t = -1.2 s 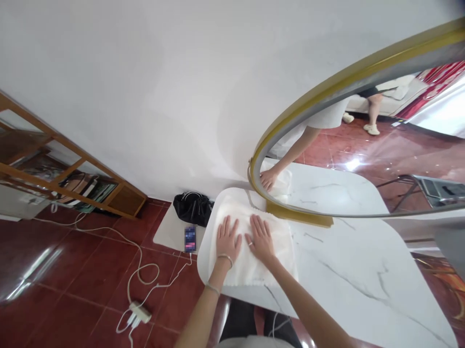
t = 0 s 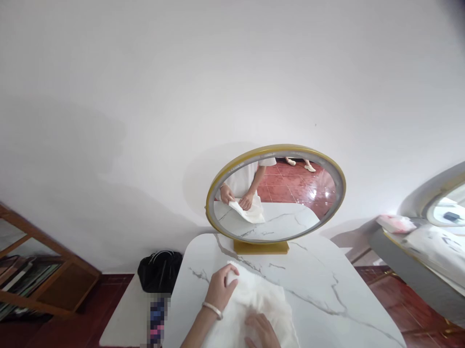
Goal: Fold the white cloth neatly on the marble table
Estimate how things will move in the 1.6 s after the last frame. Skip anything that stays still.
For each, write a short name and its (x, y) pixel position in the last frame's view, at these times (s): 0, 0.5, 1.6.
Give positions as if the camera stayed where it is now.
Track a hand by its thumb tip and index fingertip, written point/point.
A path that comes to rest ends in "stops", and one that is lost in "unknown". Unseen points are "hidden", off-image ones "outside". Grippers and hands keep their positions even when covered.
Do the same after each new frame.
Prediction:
white cloth: (251, 304) (290, 266) (252, 204)
left hand: (234, 283)/(240, 280) (265, 245)/(296, 261) (212, 193)/(211, 183)
right hand: (247, 338)/(240, 320) (302, 284)/(261, 282) (235, 202)/(230, 189)

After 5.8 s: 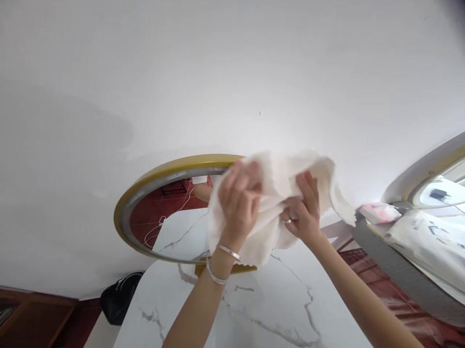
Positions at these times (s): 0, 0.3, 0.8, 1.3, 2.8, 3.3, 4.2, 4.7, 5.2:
white cloth: (272, 201) (285, 253) (255, 281) (261, 296) (250, 343) (278, 347) outside (299, 320) (295, 304)
left hand: (255, 191)/(258, 200) (275, 254)/(277, 259) (225, 295)/(222, 292) (237, 313)/(228, 295) (196, 314)/(197, 306) (203, 317)/(199, 318) (240, 338)/(233, 345) (272, 291)/(271, 272) (271, 259)/(262, 248)
right hand: (282, 210)/(280, 208) (293, 261)/(287, 260) (253, 293)/(253, 296) (282, 272)/(277, 273) (316, 310)/(314, 307) (364, 326)/(353, 316) outside (298, 291)/(293, 275) (286, 265)/(283, 249)

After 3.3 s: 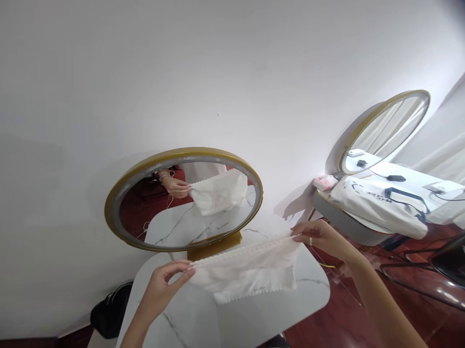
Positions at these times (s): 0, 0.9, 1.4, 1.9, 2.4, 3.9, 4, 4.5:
white cloth: (247, 271) (289, 288) (275, 271) (272, 262) (274, 258) (279, 254) (285, 270) (279, 275)
left hand: (194, 270)/(192, 275) (222, 273)/(217, 280) (254, 258)/(251, 243) (252, 235)/(244, 229) (265, 256)/(261, 240) (279, 263)/(267, 244) (285, 279)/(272, 257) (262, 256)/(258, 242)
right hand: (293, 240)/(292, 241) (336, 246)/(339, 245) (273, 252)/(268, 242) (264, 237)/(260, 225) (269, 242)/(266, 229) (285, 257)/(283, 238) (291, 276)/(288, 252) (286, 281)/(282, 258)

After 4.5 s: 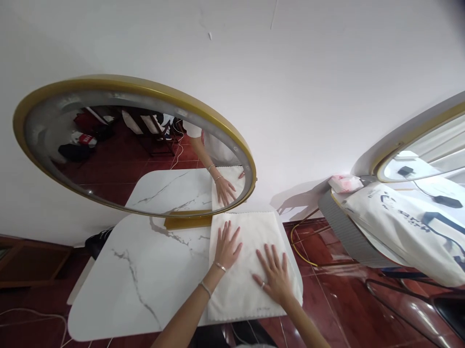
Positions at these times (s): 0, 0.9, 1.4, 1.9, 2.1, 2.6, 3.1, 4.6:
white cloth: (251, 267) (234, 270) (236, 266) (190, 271) (181, 274) (193, 272) (134, 283) (148, 253)
left hand: (240, 243)/(240, 229) (226, 244)/(219, 227) (233, 241)/(232, 224) (191, 245)/(188, 229) (190, 245)/(190, 229) (225, 248)/(223, 228) (165, 252)/(166, 234) (147, 229)/(143, 219)
right hand: (257, 274)/(259, 252) (237, 277)/(238, 254) (237, 277)/(239, 256) (188, 295)/(189, 267) (181, 295)/(183, 267) (191, 319)/(196, 280) (139, 307)/(143, 279) (153, 228)/(160, 216)

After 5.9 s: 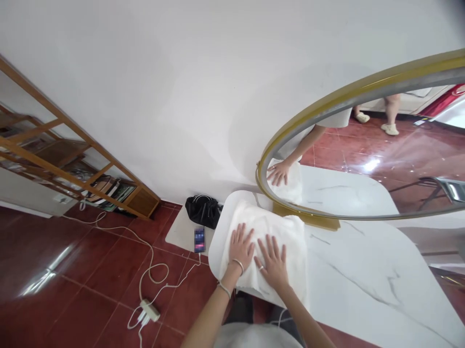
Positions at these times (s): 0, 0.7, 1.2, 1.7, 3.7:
white cloth: (265, 253) (271, 255) (280, 243) (276, 244) (334, 202)
left hand: (253, 244)/(255, 229) (259, 248)/(259, 235) (264, 249)/(267, 239) (256, 248)/(263, 239) outside
right hand: (258, 256)/(259, 240) (268, 263)/(265, 249) unknown

